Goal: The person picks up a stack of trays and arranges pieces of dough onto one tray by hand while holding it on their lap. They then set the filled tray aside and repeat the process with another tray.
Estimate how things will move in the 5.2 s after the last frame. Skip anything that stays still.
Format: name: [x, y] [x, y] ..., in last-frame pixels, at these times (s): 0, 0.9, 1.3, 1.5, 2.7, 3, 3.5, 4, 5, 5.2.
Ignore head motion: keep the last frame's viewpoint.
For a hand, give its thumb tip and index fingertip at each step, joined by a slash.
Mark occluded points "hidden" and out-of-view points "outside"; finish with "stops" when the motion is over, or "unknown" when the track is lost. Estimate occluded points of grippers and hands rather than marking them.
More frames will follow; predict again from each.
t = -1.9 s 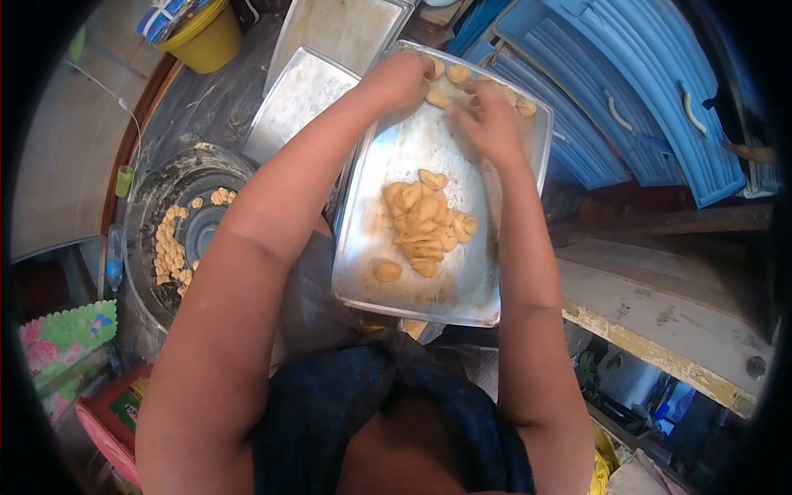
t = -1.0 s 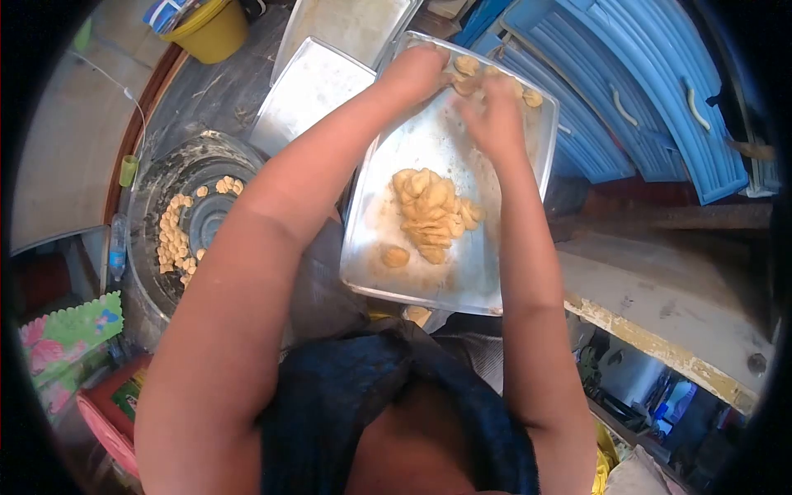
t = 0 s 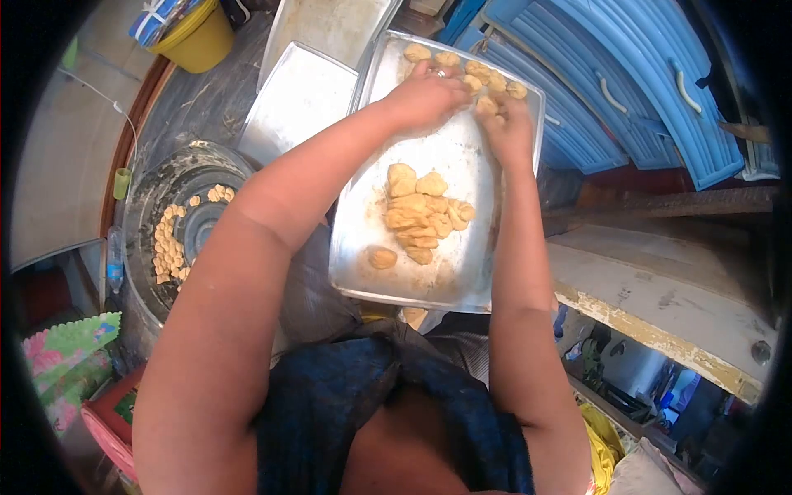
small dough piece: [488, 106] [518, 114] stops
small dough piece: [401, 174] [401, 174] [397, 167] [412, 107] hidden hidden hidden hidden hidden hidden
small dough piece: [432, 184] [432, 184] [434, 176] [450, 107] [467, 117] stops
small dough piece: hidden hidden hidden hidden [482, 145] [504, 135] [523, 140] [523, 134] [514, 133] [513, 133]
left hand: [452, 107]/[465, 99] [433, 120]/[442, 110] [382, 172]/[393, 157] [402, 115]/[403, 99] [441, 118]/[457, 108] [446, 122]/[459, 113] [454, 115]/[462, 103] [424, 86]/[428, 72] [450, 93]/[447, 82] [439, 89]/[436, 78]
right hand: [487, 108]/[496, 101] [515, 116]/[527, 112] [440, 189]/[434, 163] [451, 119]/[457, 106] [484, 156]/[488, 134] [505, 147]/[505, 131] [528, 140]/[534, 131] [519, 148]/[525, 136] [506, 134]/[505, 121] [490, 131]/[495, 115]

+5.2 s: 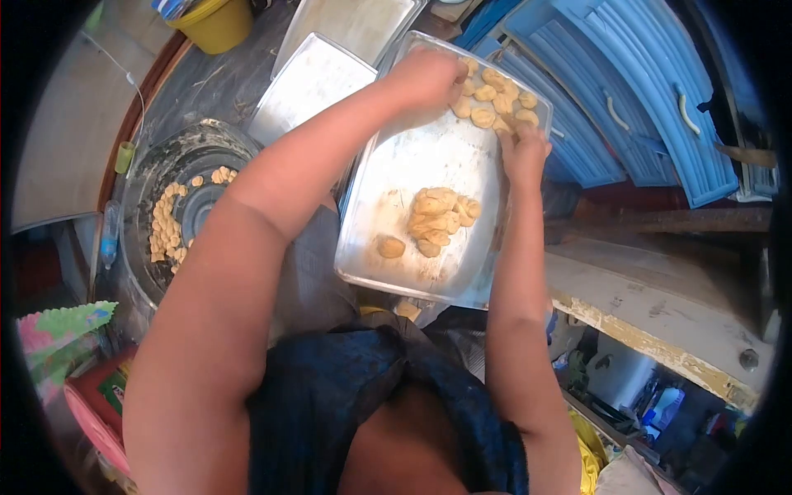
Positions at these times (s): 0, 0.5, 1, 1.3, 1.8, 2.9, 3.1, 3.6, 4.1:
small dough piece: [469, 208] [466, 206] [416, 109] [427, 113] hidden [416, 115] stops
small dough piece: hidden hidden [413, 191] [447, 124] [447, 126] hidden hidden hidden [446, 126]
small dough piece: hidden hidden hidden hidden [478, 186] [483, 138] [481, 138] stops
left hand: [460, 91]/[457, 81] [437, 198]/[450, 194] [409, 117]/[413, 103] [416, 117]/[425, 107] [434, 134]/[441, 111] [473, 143]/[472, 137] [474, 143]/[472, 138] [475, 171]/[474, 158] [409, 246]/[418, 215]
right hand: [501, 136]/[507, 122] [495, 165]/[507, 152] [408, 199]/[416, 167] [444, 131]/[457, 115] [472, 199]/[477, 178] [508, 153]/[510, 152] [503, 148]/[508, 146] [488, 218]/[491, 201] [489, 192]/[489, 173]

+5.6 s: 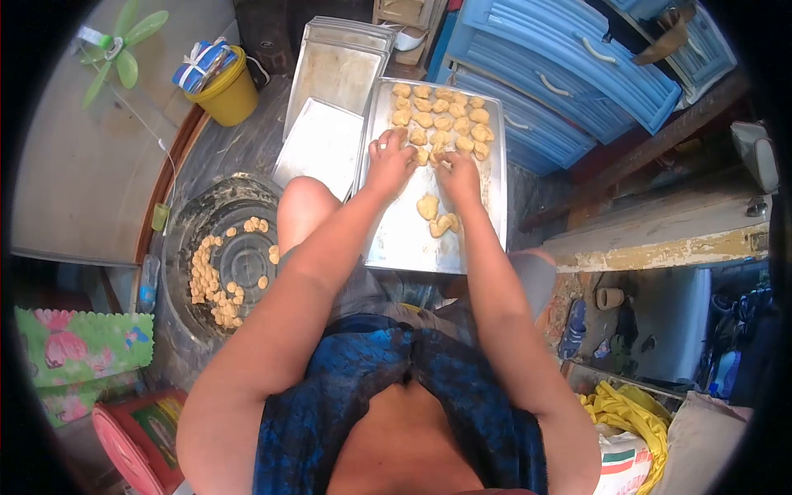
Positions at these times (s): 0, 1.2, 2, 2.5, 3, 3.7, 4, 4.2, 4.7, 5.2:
small dough piece: [445, 223] [486, 181] [479, 168] [479, 168] [479, 168] [479, 168] [479, 168] [479, 168] [479, 168] hidden
small dough piece: hidden hidden [435, 201] [400, 174] stops
handful of dough pieces: hidden hidden hidden [275, 297] [280, 276] [251, 269] [214, 222] [317, 213] [410, 216] [398, 215]
left hand: [413, 168]/[415, 152] [464, 166]/[469, 148] [398, 191]/[397, 177] [253, 253]/[243, 249] [284, 278]/[266, 302] [254, 274]/[248, 269] [219, 221]/[211, 214] [323, 202]/[315, 188] [415, 227]/[413, 204] [402, 209]/[398, 192]
right hand: [437, 169]/[442, 161] [482, 189]/[487, 179] [435, 206]/[439, 193] [309, 180]/[310, 163] [264, 246]/[267, 240] [248, 258]/[247, 239] [220, 235]/[222, 218] [324, 217]/[327, 196] [444, 188]/[450, 177] [406, 215]/[405, 194]

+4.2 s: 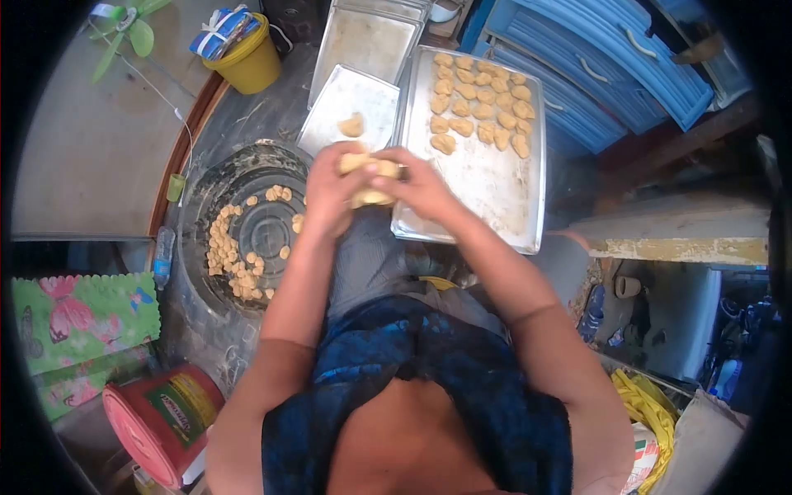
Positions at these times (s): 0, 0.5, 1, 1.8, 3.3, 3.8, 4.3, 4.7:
handful of dough pieces: [369, 177] [457, 188] [446, 185] [502, 165] [458, 188] hidden hidden hidden
small dough piece: hidden hidden [449, 170] [523, 166] stops
small dough piece: hidden [465, 227] [465, 227] [465, 227] [467, 191] [478, 179] [485, 175] [485, 175]
left hand: [373, 166]/[362, 152] [459, 199]/[458, 175] [447, 180]/[443, 162] [503, 177]/[504, 158] [449, 189]/[448, 167] [441, 179]/[447, 166] [453, 172]/[460, 157] [440, 181]/[445, 165]
right hand: [372, 183]/[374, 161] [489, 161]/[495, 151] [451, 186]/[450, 164] [517, 172]/[527, 156] [473, 202]/[475, 180] [475, 177]/[479, 173] [452, 209]/[455, 194] [452, 227]/[446, 219]

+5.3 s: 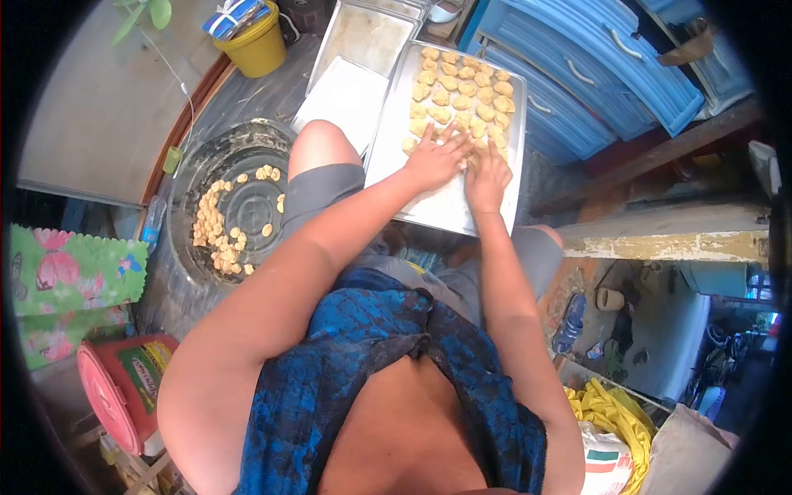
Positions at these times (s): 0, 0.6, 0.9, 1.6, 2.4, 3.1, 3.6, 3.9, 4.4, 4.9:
handful of dough pieces: hidden hidden hidden hidden [285, 194] [285, 194] [283, 190] [286, 197] [282, 203] [213, 157]
left hand: [461, 167]/[470, 144] [453, 150]/[450, 124] [458, 113]/[453, 85] [443, 78]/[432, 59] [387, 111]/[382, 105] [257, 135]/[253, 136] [312, 188]/[282, 200] [311, 197]/[291, 203] [287, 208]/[281, 208] [217, 165]/[216, 162]
right hand: [470, 165]/[478, 148] [468, 156]/[491, 137] [463, 115]/[481, 99] [452, 83]/[467, 65] [410, 94]/[417, 86] [261, 141]/[266, 134] [300, 183]/[298, 174] [296, 184]/[290, 178] [274, 194]/[289, 183] [215, 157]/[214, 161]

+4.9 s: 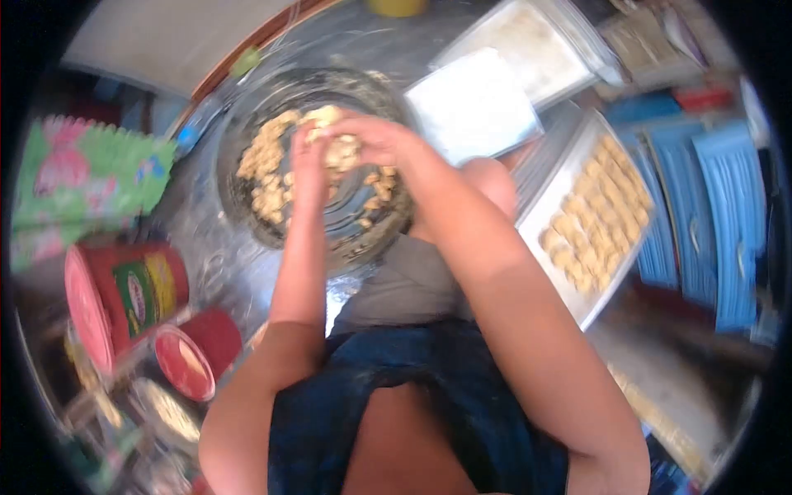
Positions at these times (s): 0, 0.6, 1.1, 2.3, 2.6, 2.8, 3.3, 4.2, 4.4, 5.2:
handful of dough pieces: [332, 136] [570, 287] [560, 300] hidden hidden hidden hidden hidden hidden hidden
small dough piece: hidden hidden hidden [594, 312] [590, 295] [591, 296] [591, 296] [591, 296] [591, 296] hidden
small dough piece: hidden hidden hidden [572, 308] [553, 256] [533, 229] [536, 253] [539, 261] stops
left hand: [323, 133]/[319, 123] [553, 283]/[555, 253] [543, 279]/[549, 257] [572, 315]/[580, 294] [536, 260]/[552, 243] [523, 237]/[533, 216] [528, 252]/[535, 236] [508, 281]/[522, 272] [509, 279]/[522, 270] [522, 319]/[527, 309]
right hand: [327, 126]/[319, 123] [565, 281]/[569, 263] [579, 293]/[585, 289] [593, 312]/[598, 305] [586, 298]/[595, 292] [564, 286]/[573, 275] [536, 282]/[547, 273] [541, 279]/[555, 274] [542, 292]/[554, 289] [569, 305]/[578, 294]

